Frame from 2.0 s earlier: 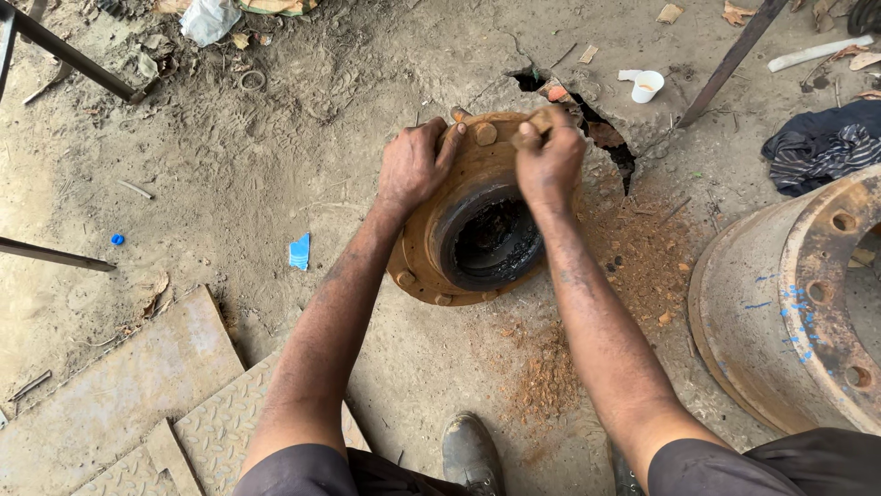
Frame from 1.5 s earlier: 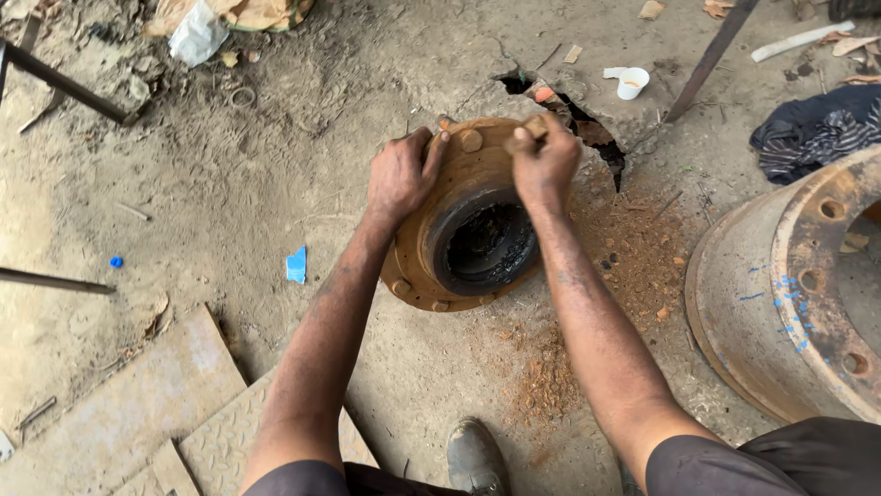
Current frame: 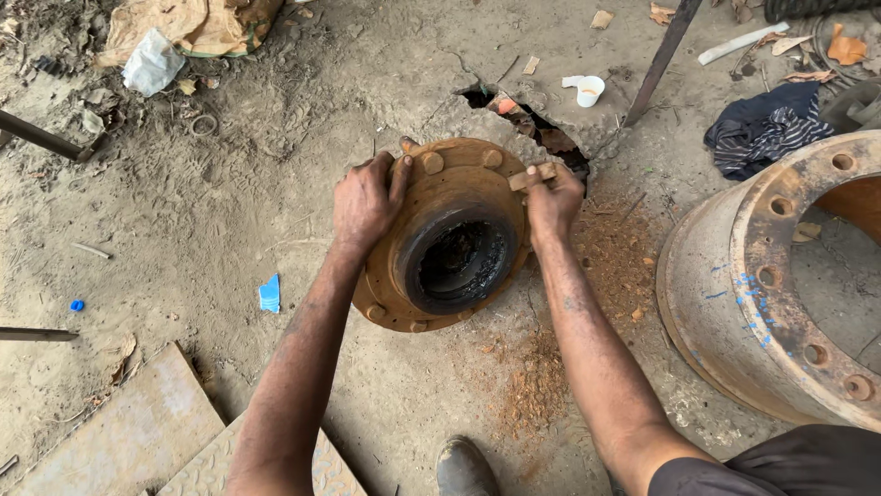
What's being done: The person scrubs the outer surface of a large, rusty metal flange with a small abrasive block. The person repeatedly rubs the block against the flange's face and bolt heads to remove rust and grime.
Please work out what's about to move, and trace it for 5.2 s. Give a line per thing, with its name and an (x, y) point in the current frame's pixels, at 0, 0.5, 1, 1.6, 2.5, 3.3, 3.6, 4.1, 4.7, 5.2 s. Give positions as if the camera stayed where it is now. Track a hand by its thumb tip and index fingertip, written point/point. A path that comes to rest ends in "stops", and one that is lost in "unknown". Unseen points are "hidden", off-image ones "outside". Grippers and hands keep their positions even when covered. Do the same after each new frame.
small abrasive block: (531, 176) (532, 168) (512, 161) (523, 161) (534, 175) (542, 194) (551, 212) (549, 173) (549, 189) (546, 178)
right hand: (533, 168)/(532, 168) (529, 162)/(532, 158) (513, 155)/(509, 157) (524, 152)/(520, 158) (533, 162)/(531, 165) (545, 185)/(542, 190) (556, 198)/(549, 203) (553, 166)/(555, 173) (552, 182)/(548, 186) (546, 173)/(561, 165)

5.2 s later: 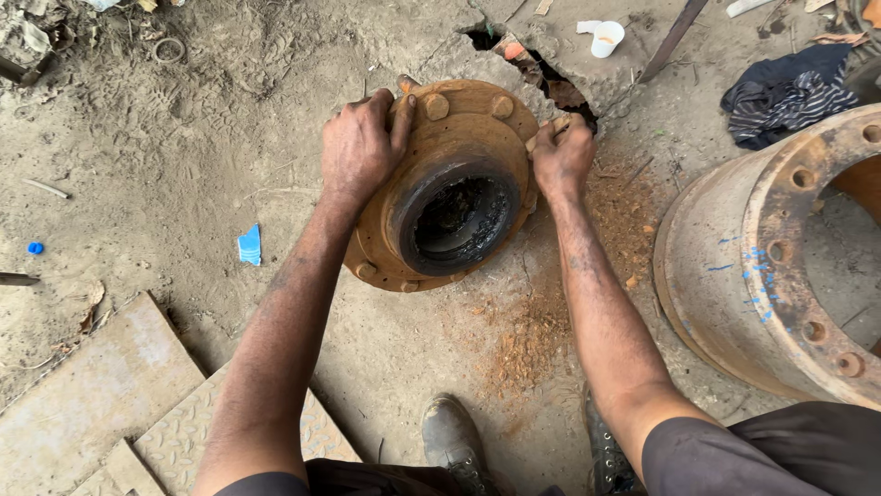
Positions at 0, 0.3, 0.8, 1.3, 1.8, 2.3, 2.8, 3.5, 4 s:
right hand: (550, 127)/(566, 118) (553, 128)/(554, 128) (550, 131)/(550, 134) (561, 121)/(565, 126) (552, 126)/(550, 126) (566, 122)/(562, 125) (549, 123)/(551, 123) (545, 119)/(555, 111) (559, 118)/(562, 114)

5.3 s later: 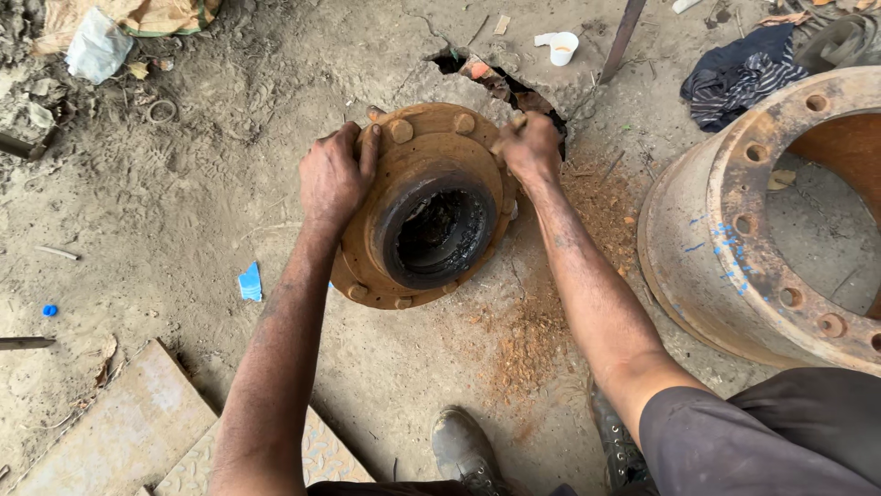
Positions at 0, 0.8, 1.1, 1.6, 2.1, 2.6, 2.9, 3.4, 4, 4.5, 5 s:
small abrasive block: (509, 131) (520, 136) (535, 123) (521, 140) (524, 155) (520, 167) (509, 177) (517, 164) (528, 178) (522, 197) (511, 176)
right hand: (508, 129)/(506, 133) (517, 128)/(515, 134) (536, 116)/(534, 118) (524, 129)/(522, 137) (529, 146)/(520, 148) (529, 161)/(521, 161) (517, 174)/(509, 171) (515, 157)/(516, 161) (528, 168)/(525, 172) (523, 183)/(524, 180) (516, 176)/(512, 183)

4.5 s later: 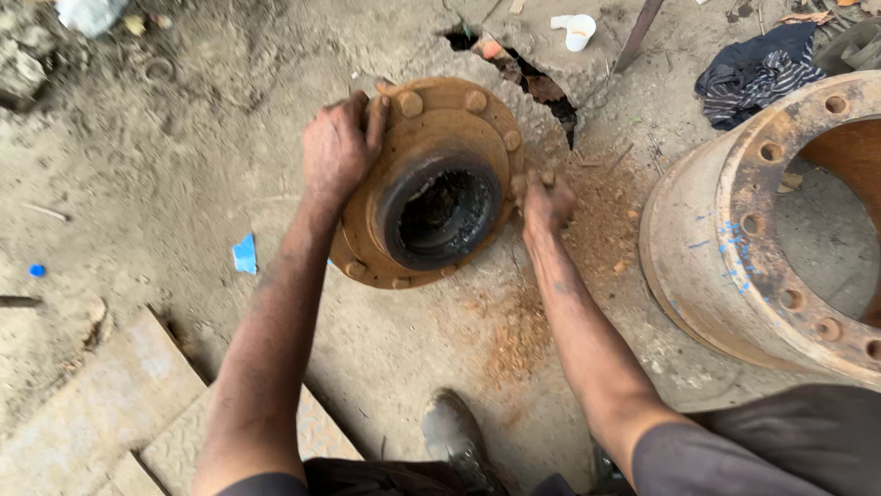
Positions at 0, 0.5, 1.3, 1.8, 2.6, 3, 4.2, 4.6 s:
small abrasive block: (531, 180) (522, 158) (522, 196) (532, 197) (536, 201) (534, 184) (530, 178) (537, 188)
right hand: (533, 166)/(534, 164) (527, 159)/(522, 166) (529, 192)/(525, 194) (540, 192)/(528, 195) (542, 197)/(530, 205) (546, 180)/(540, 183) (541, 167)/(539, 181) (548, 176)/(546, 181)

